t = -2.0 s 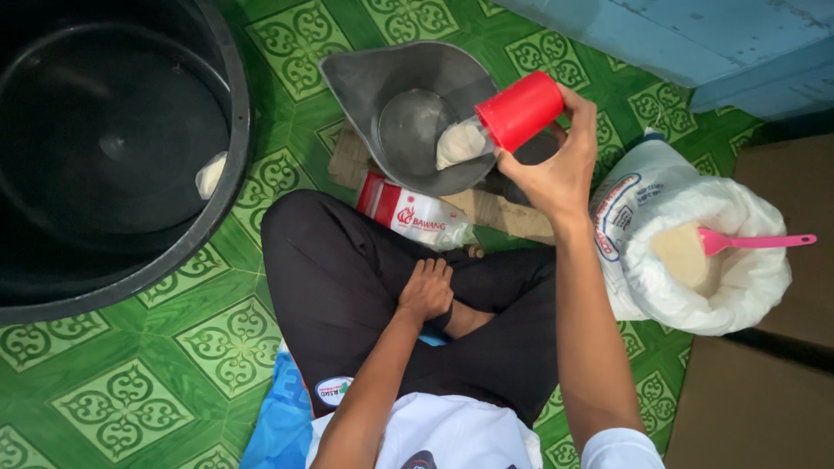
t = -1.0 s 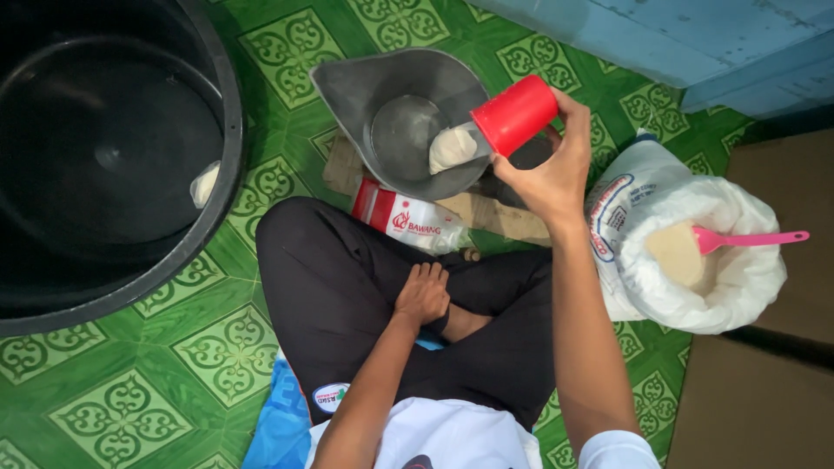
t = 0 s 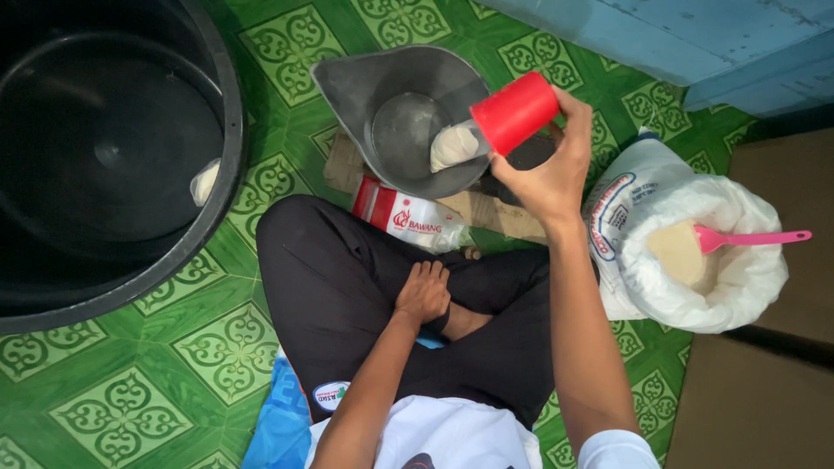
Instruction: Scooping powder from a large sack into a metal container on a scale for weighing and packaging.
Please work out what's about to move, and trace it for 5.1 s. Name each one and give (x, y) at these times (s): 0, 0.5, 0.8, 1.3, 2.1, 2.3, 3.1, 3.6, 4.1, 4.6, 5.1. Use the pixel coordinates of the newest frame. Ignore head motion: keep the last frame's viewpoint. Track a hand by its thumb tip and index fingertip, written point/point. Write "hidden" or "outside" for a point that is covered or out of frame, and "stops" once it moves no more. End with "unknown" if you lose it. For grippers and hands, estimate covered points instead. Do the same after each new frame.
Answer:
red plastic cup: (516, 112) (544, 144) (562, 185) (645, 225) (742, 251) (715, 241) (712, 234) (723, 243) (730, 245) stops
left hand: (445, 291)/(442, 278) (445, 291)/(441, 277) (444, 290)/(440, 277) (442, 287)/(440, 274) (448, 287)/(450, 269) (443, 288)/(442, 274) (446, 290)/(442, 283) (445, 291)/(435, 288) (428, 294)/(423, 286) stops
right hand: (497, 149)/(548, 90) (566, 153)/(562, 135) (591, 196)/(575, 176) (670, 240)/(673, 225) (732, 244)/(746, 250) (710, 236)/(729, 239) (696, 230)/(713, 233) (733, 243)/(730, 247) (751, 250)/(733, 249) (757, 252)/(739, 249) (753, 252)/(729, 251)

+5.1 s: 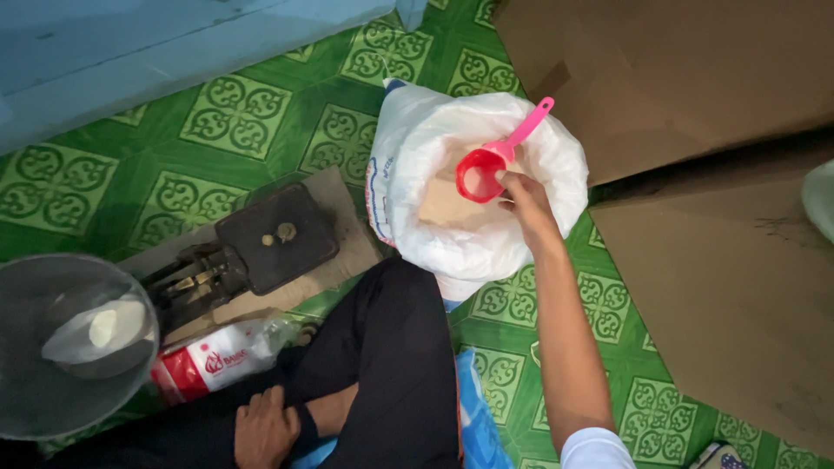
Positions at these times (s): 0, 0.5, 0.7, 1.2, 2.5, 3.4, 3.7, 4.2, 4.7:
red plastic cup: (482, 175) (404, 206) (307, 246) (99, 302) outside outside outside outside outside
left hand: (288, 410)/(283, 406) (295, 405)/(285, 389) (296, 403)/(287, 394) (303, 399)/(295, 390) stops
right hand: (500, 173)/(492, 179) (422, 204)/(421, 185) (321, 246)/(321, 215) (96, 331)/(115, 250) (4, 409)/outside (0, 416)/outside outside (3, 414)/outside outside

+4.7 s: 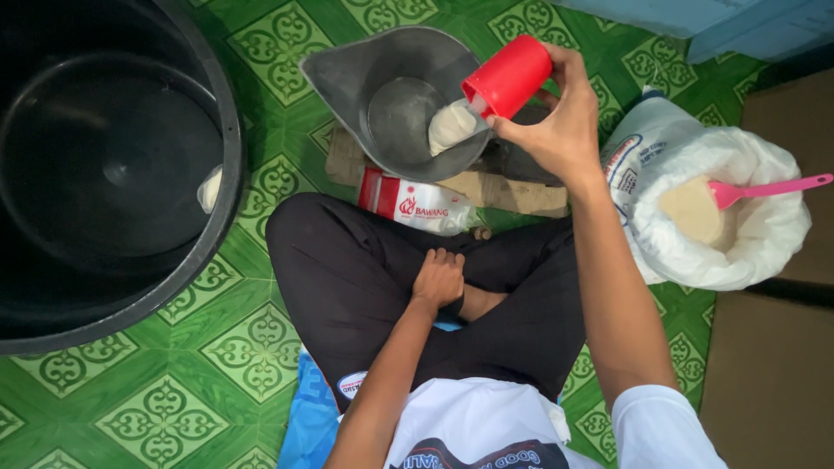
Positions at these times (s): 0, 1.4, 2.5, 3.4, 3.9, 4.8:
red plastic cup: (507, 78) (507, 76) (507, 80) (528, 77) (519, 78) (507, 78)
right hand: (491, 114)/(537, 54) (495, 115)/(534, 47) (494, 118)/(535, 54) (528, 100)/(561, 51) (503, 115)/(550, 51) (496, 118)/(536, 53)

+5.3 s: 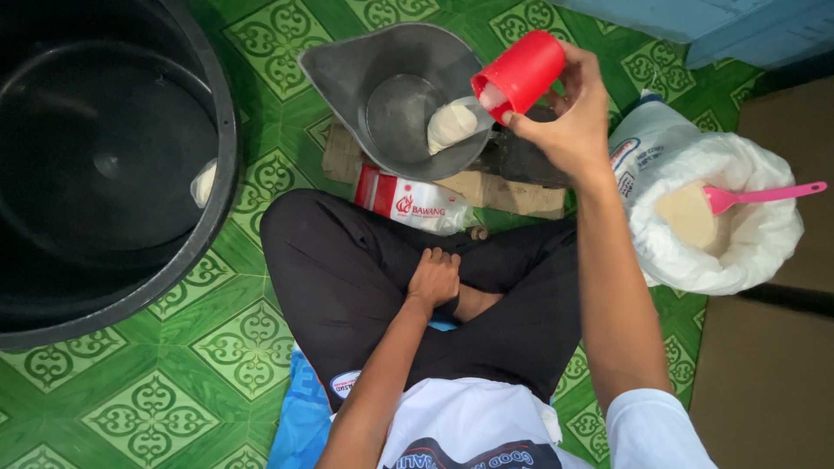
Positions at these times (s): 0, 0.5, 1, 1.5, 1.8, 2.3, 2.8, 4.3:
red plastic cup: (519, 76) (501, 81) (501, 80) (521, 78) (525, 75) (515, 77) stops
right hand: (504, 114)/(552, 53) (491, 121)/(528, 49) (487, 120)/(527, 50) (512, 110)/(553, 49) (515, 109)/(558, 47) (500, 115)/(544, 50) stops

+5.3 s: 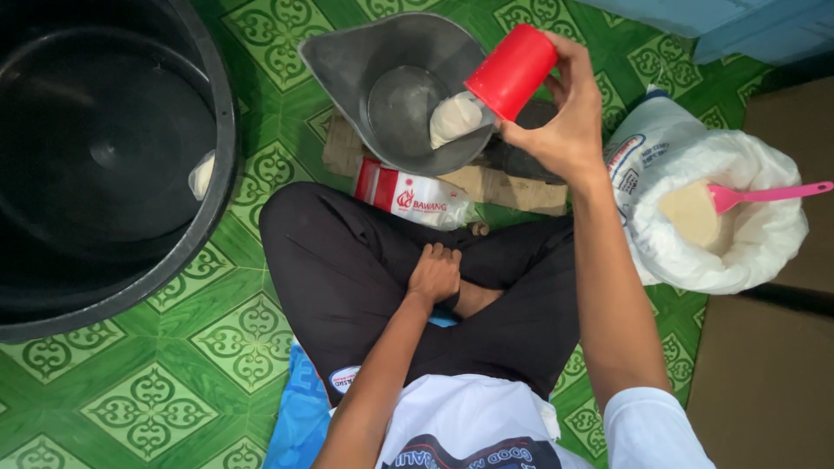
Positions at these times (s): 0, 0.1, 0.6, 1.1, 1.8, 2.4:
red plastic cup: (512, 72) (513, 72) (514, 70) (527, 69) (511, 72) (575, 118)
right hand: (496, 114)/(542, 41) (497, 114)/(540, 40) (497, 114)/(542, 40) (513, 107)/(560, 39) (495, 113)/(545, 36) (596, 122)/(597, 96)

